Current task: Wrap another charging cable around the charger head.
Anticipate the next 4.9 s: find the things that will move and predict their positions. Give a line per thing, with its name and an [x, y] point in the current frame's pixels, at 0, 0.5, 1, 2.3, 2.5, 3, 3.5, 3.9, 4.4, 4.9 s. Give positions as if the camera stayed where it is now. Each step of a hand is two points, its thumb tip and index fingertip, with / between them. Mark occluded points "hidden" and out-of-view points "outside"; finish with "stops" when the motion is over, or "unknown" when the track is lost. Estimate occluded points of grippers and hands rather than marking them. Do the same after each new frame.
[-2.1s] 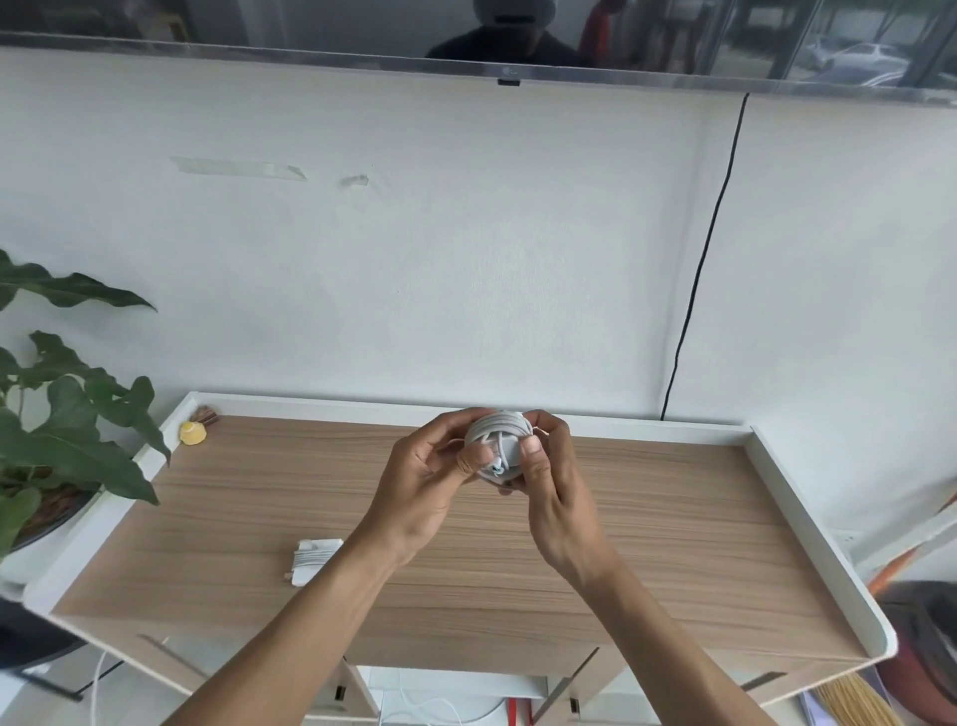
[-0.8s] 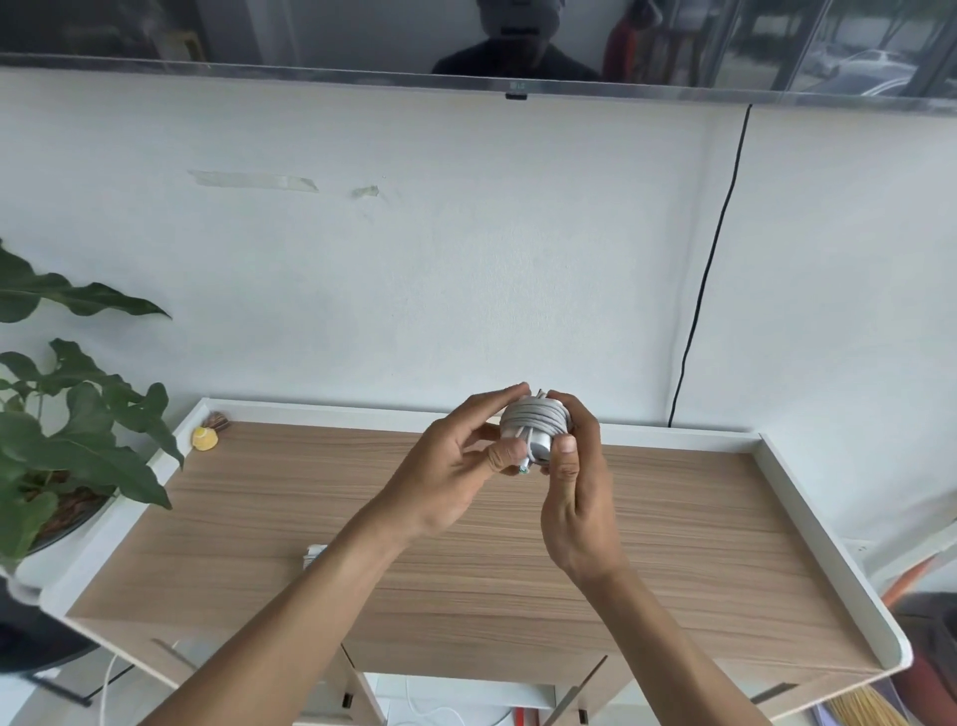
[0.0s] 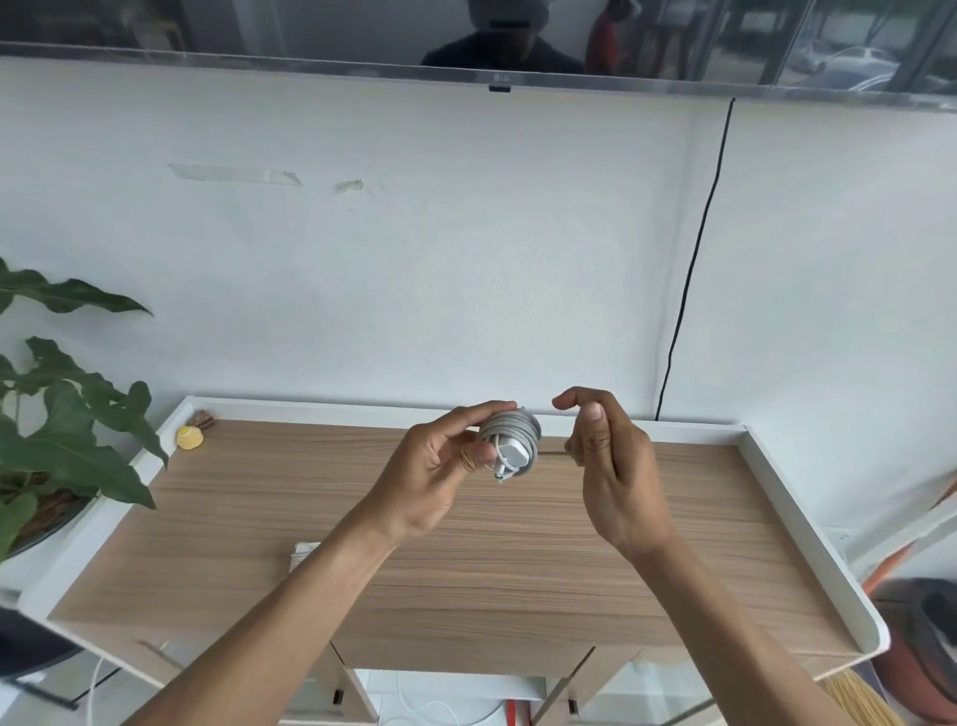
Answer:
small white charger with coiled cable: [510, 442] [518, 446] [516, 452] [488, 481] [488, 489] [489, 503] [486, 515] stops
left hand: [499, 444]/[513, 405] [507, 450]/[523, 409] [516, 460]/[531, 415] [498, 490]/[481, 457] [498, 494]/[479, 469] [501, 502]/[485, 481] [499, 520]/[486, 492] [500, 512]/[498, 480] [499, 517]/[491, 472] [501, 515]/[494, 487]
right hand: [595, 399]/[556, 405] [597, 424]/[561, 395] [558, 430]/[541, 415] [514, 465]/[503, 449] [512, 475]/[498, 456] [509, 485]/[502, 468] [506, 497]/[503, 492] [502, 495]/[501, 490] [498, 498]/[504, 496] [501, 491]/[502, 494]

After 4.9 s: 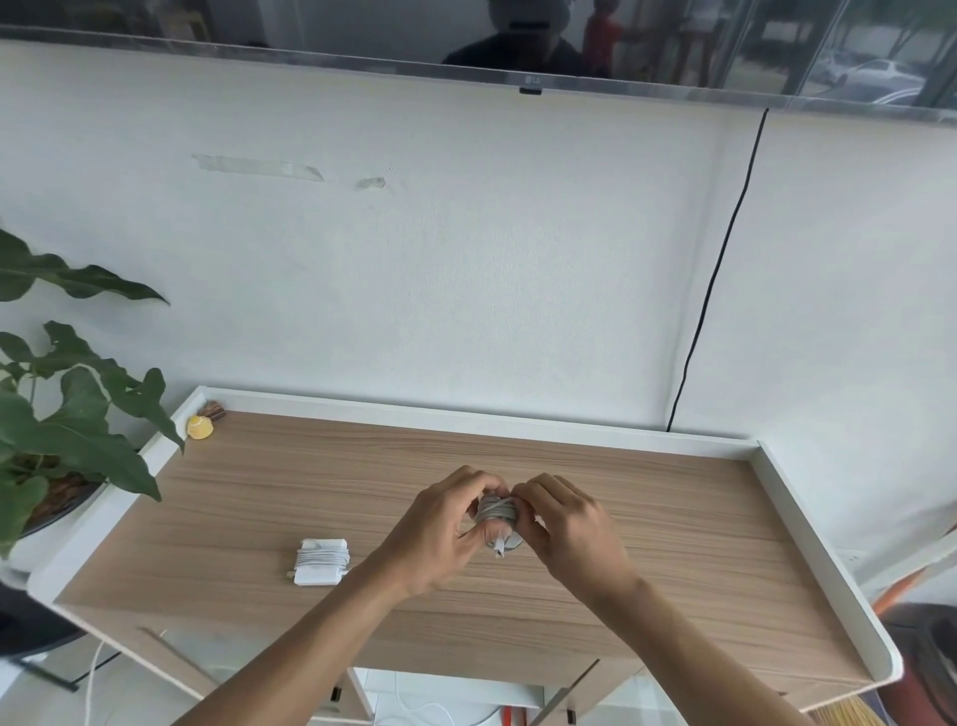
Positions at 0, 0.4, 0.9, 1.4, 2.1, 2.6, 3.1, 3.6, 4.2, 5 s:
small white charger with coiled cable: [498, 519] [503, 517] [504, 518] [499, 525] [493, 527] [493, 525] [477, 514] [442, 524] [426, 530] [414, 550]
left hand: [515, 524]/[508, 494] [515, 517]/[496, 489] [511, 514]/[502, 502] [508, 522]/[496, 510] [506, 525]/[489, 508] [501, 526]/[485, 504] [478, 519]/[472, 473] [438, 548]/[441, 499] [411, 550]/[421, 508] [393, 548]/[409, 525]
right hand: [516, 499]/[515, 501] [517, 488]/[513, 493] [517, 489]/[511, 496] [511, 489]/[499, 498] [500, 490]/[500, 499] [515, 495]/[500, 485] [503, 510]/[498, 484] [453, 542]/[446, 505] [447, 541]/[434, 510] [437, 557]/[418, 529]

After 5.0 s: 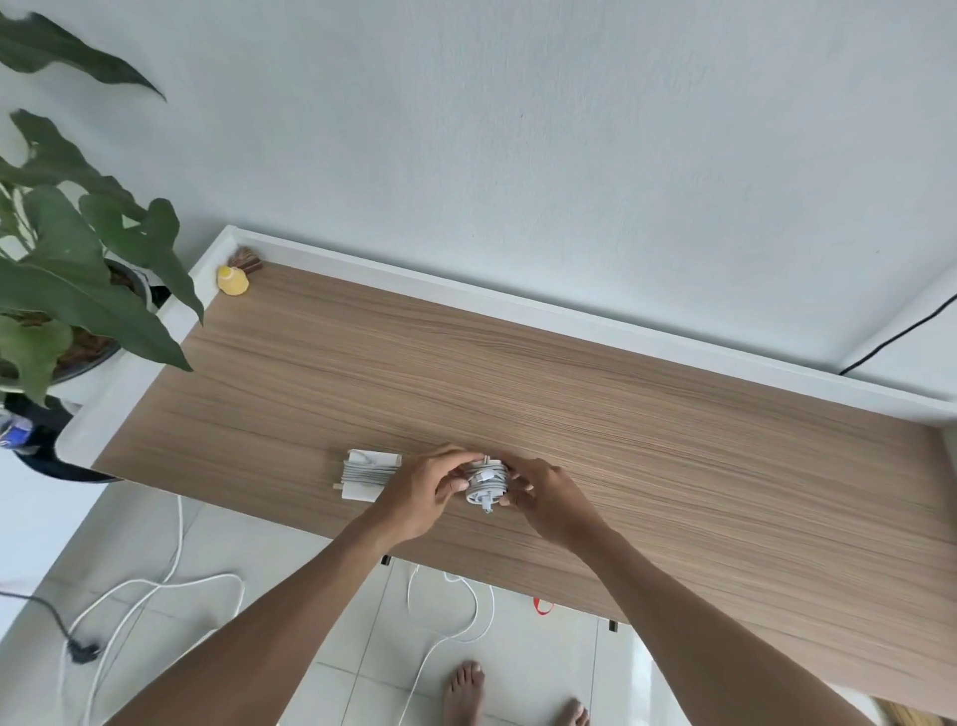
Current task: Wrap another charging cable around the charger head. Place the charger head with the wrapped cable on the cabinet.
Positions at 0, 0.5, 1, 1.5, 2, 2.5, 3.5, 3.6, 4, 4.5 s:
small white charger with coiled cable: [484, 481] [486, 489] [486, 489] [486, 489] [486, 489] [489, 489] [683, 375] [688, 375] [697, 354] [715, 362]
left hand: [460, 478]/[481, 453] [442, 476]/[471, 442] [442, 483]/[461, 440] [481, 530]/[449, 450] [492, 538]/[453, 450] [485, 508]/[470, 461] [672, 403]/[688, 342] [674, 402]/[690, 340] [685, 384]/[693, 305] [701, 413]/[708, 313]
right hand: [511, 494]/[491, 457] [509, 502]/[502, 457] [547, 507]/[527, 467] [553, 513]/[550, 471] [547, 531]/[547, 481] [557, 540]/[561, 492] [697, 426]/[695, 348] [711, 424]/[702, 339] [726, 374]/[714, 328] [755, 382]/[719, 342]

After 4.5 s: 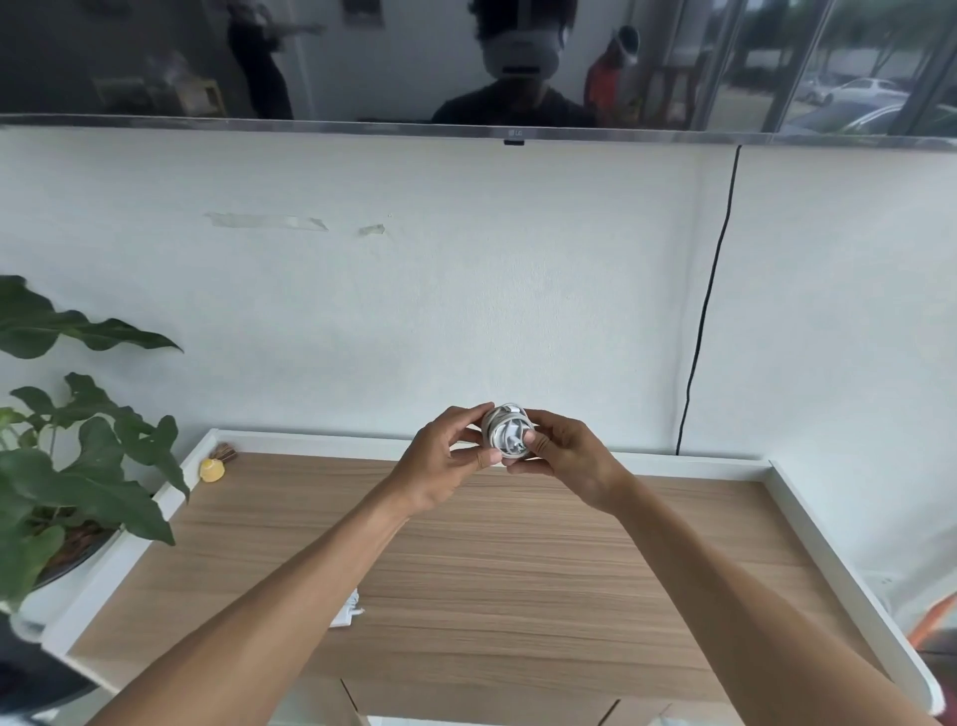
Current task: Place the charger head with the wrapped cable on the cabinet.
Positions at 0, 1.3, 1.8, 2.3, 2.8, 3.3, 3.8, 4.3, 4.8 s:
small white charger with coiled cable: [508, 431] [521, 423] [504, 415] [497, 411] [504, 417] [501, 426] [507, 441] [508, 452] [513, 430]
left hand: [500, 455]/[496, 407] [503, 430]/[510, 396] [483, 390]/[497, 388] [476, 379]/[500, 386] [477, 393]/[501, 388] [470, 394]/[492, 404] [497, 413]/[502, 419] [498, 428]/[507, 418] [503, 427]/[506, 396]
right hand: [521, 434]/[503, 419] [537, 431]/[526, 414] [514, 428]/[509, 408] [518, 412]/[502, 387] [525, 407]/[499, 389] [518, 420]/[494, 398] [516, 419]/[494, 413] [525, 424]/[500, 423] [540, 404]/[507, 408]

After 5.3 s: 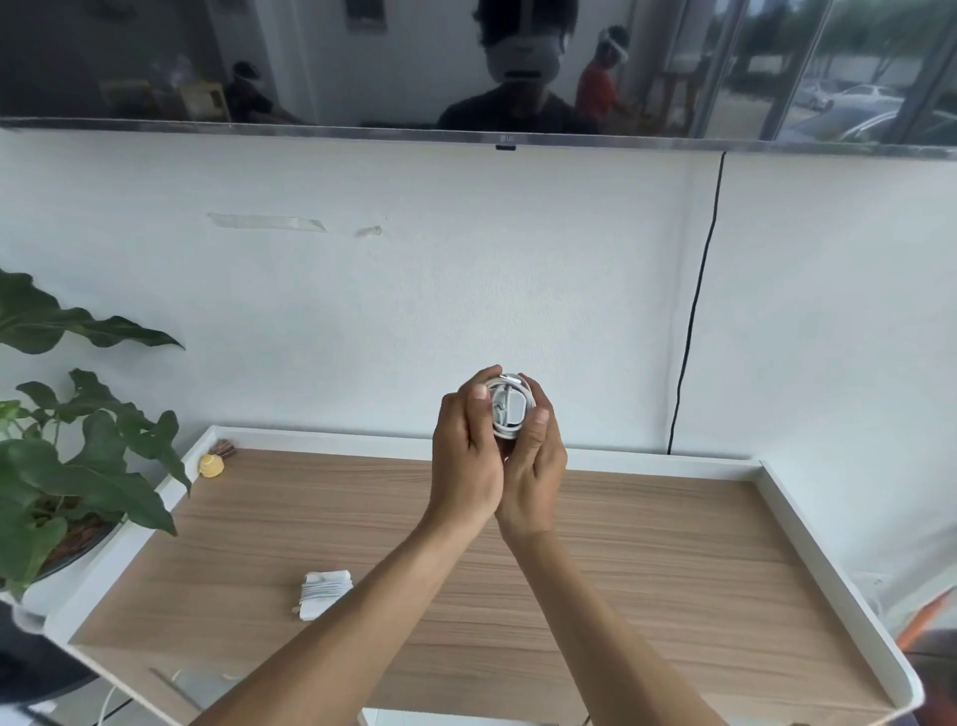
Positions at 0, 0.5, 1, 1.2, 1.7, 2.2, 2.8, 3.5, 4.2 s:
small white charger with coiled cable: [508, 406] [519, 408] [543, 408] [536, 408] [521, 406] [542, 397] [512, 439] [463, 575] [449, 608]
left hand: [480, 388]/[503, 373] [491, 400]/[505, 370] [507, 404]/[525, 371] [504, 406]/[519, 372] [495, 400]/[513, 379] [507, 397]/[513, 358] [508, 455]/[500, 409] [457, 591]/[458, 549] [444, 624]/[444, 587]
right hand: [546, 405]/[514, 383] [548, 389]/[507, 386] [577, 395]/[538, 384] [567, 392]/[539, 377] [559, 390]/[525, 375] [580, 374]/[535, 365] [520, 446]/[524, 402] [476, 584]/[466, 549] [465, 624]/[456, 585]

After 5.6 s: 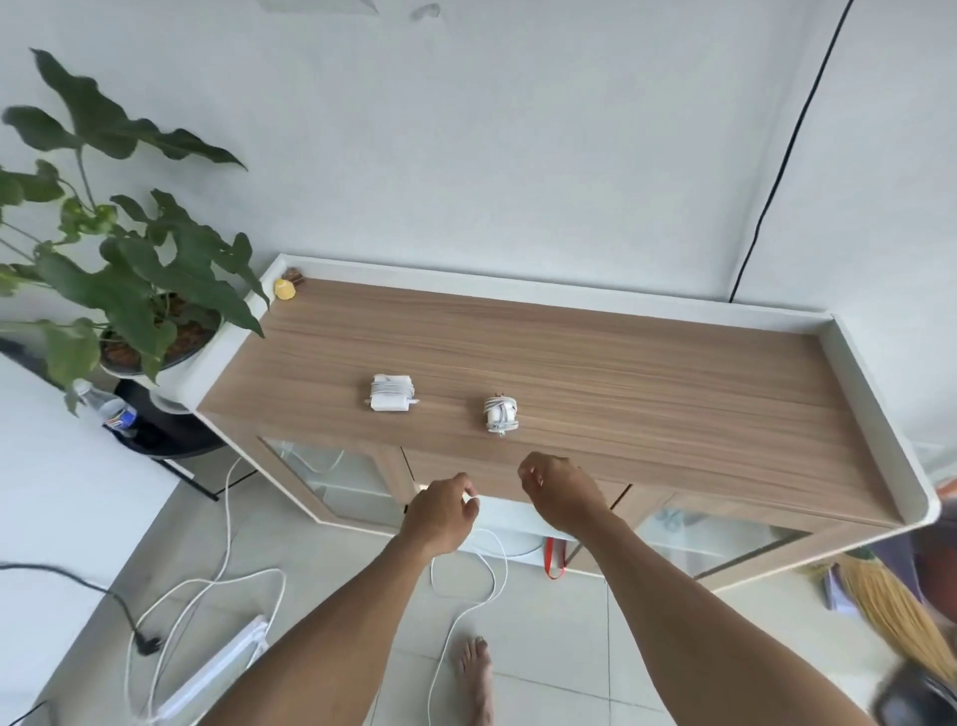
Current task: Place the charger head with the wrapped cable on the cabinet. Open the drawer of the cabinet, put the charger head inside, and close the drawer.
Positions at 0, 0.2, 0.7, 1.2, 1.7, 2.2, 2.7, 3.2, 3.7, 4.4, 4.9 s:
white drawer with wooden front: [508, 484] [508, 484] [508, 484] [506, 490] [505, 506] [500, 523] [499, 544] [499, 550] [493, 561] stops
left hand: [472, 499]/[475, 500] [452, 504]/[449, 500] [433, 486]/[448, 502] [431, 475]/[466, 484] [424, 524]/[444, 540] [438, 553]/[447, 543] [437, 599]/[443, 588] [435, 620]/[435, 589] [405, 479]/[401, 447] [397, 420]/[372, 378] [407, 405]/[373, 364]
right hand: [527, 473]/[521, 479] [514, 492]/[507, 495] [515, 477]/[525, 452] [532, 481]/[526, 452] [536, 542]/[530, 515] [536, 574]/[527, 566] [536, 616]/[525, 616] [522, 639]/[521, 613] [504, 484]/[513, 437] [490, 448]/[511, 401] [479, 426]/[491, 397]

